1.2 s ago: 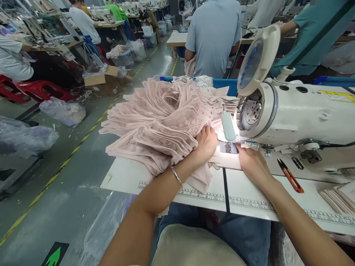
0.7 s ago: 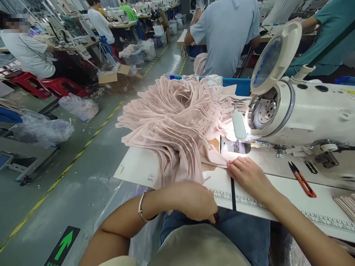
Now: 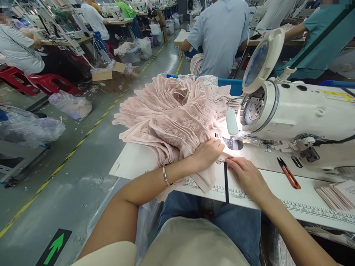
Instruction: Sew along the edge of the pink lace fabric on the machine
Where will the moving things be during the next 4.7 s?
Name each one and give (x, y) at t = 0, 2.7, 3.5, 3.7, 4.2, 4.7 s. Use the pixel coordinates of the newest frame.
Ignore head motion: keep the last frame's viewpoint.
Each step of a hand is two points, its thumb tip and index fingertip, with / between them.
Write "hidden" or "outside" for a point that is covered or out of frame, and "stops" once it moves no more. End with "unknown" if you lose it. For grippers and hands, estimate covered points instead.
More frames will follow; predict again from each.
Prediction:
pink lace fabric bundle: (173, 124) (184, 125) (173, 125) stops
small pink fabric tab: hidden (253, 152) (234, 153) (234, 155) stops
left hand: (218, 149)/(217, 152) (226, 162)/(229, 159) (221, 151)/(226, 149) (224, 156)/(233, 155) (227, 159)/(233, 154) (227, 159)/(228, 161)
right hand: (232, 166)/(227, 163) (265, 162)/(256, 157) (236, 149)/(238, 154) (238, 149)/(238, 153) (238, 149)/(237, 154) (241, 156)/(230, 150)

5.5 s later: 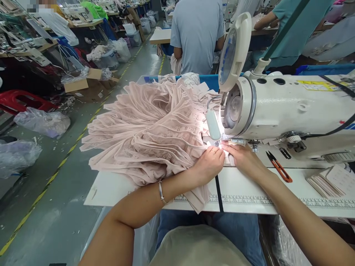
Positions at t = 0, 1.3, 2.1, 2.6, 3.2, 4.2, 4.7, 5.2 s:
pink lace fabric bundle: (153, 134) (152, 133) (153, 132) (152, 132) (151, 133) (156, 131) (157, 128) (156, 128)
small pink fabric tab: (226, 157) (224, 152) (223, 152) (223, 151) (222, 151) (222, 151) (225, 146) (226, 155)
left hand: (220, 156)/(221, 155) (210, 153)/(212, 156) (212, 153)/(219, 154) (212, 154)/(214, 156) (210, 153)/(214, 155) (212, 149)/(209, 153) (202, 146)/(205, 146) (205, 144)/(210, 143)
right hand: (232, 153)/(219, 146) (234, 152)/(221, 150) (236, 151)/(223, 150) (231, 157)/(219, 160) (232, 156)/(219, 155) (234, 153)/(219, 146) (232, 150)/(224, 142) (232, 151)/(224, 146)

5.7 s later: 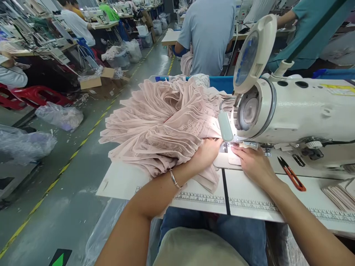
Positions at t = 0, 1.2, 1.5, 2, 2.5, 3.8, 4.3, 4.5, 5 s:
small pink fabric tab: (234, 157) (232, 153) (234, 147) hidden hidden hidden hidden hidden hidden
small pink fabric tab: hidden hidden hidden hidden hidden (234, 162) (228, 156) (231, 158) (233, 160)
left hand: (214, 144)/(218, 143) (215, 145)/(217, 143) (209, 147)/(211, 151) (220, 159)/(218, 161) (218, 157)/(222, 155) (224, 164)/(227, 158) (218, 156)/(223, 154) (221, 164)/(229, 160) (220, 163)/(228, 157)
right hand: (242, 154)/(230, 149) (240, 154)/(231, 147) (241, 154)/(231, 151) (266, 164)/(263, 155) unknown

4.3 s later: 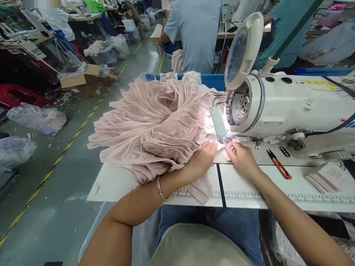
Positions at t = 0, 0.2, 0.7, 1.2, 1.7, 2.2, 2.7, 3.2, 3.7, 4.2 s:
small pink fabric tab: (222, 151) (224, 154) (226, 155) (224, 155) (232, 157) (230, 155) (230, 156) (229, 155) (222, 147) (224, 148)
left hand: (212, 152)/(217, 150) (215, 160)/(223, 156) (215, 159)/(222, 153) (218, 159)/(217, 162) (222, 158)/(223, 157) (222, 156)/(222, 156) (221, 155)/(224, 152) (220, 154)/(223, 152) (208, 147)/(210, 150) (212, 149)/(218, 147)
right hand: (227, 148)/(228, 152) (228, 148)/(228, 152) (228, 150)/(226, 152) (230, 156)/(220, 151) (237, 153)/(221, 144) (236, 152)/(221, 145) (233, 151)/(221, 144) (234, 150)/(220, 143) (236, 152)/(222, 149) (236, 150)/(224, 147)

